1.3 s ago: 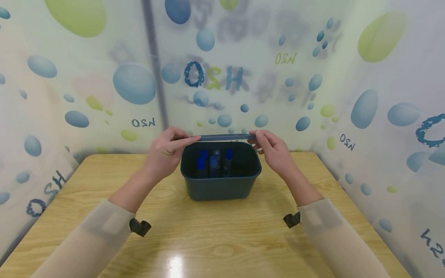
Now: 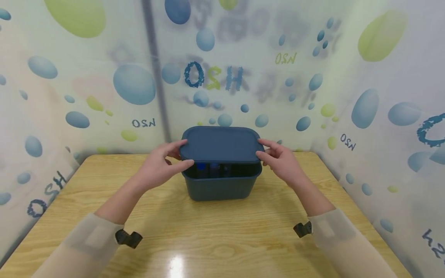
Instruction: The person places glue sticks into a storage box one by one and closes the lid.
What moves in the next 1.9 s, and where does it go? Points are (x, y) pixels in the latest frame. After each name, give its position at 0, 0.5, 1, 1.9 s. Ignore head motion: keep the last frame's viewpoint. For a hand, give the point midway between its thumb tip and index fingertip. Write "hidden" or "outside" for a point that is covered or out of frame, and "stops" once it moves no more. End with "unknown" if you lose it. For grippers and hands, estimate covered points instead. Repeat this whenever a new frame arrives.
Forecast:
dark blue plastic lid: (222, 144) (220, 156) stops
left hand: (186, 151) (183, 160) stops
right hand: (254, 147) (251, 156) (250, 161) (250, 161)

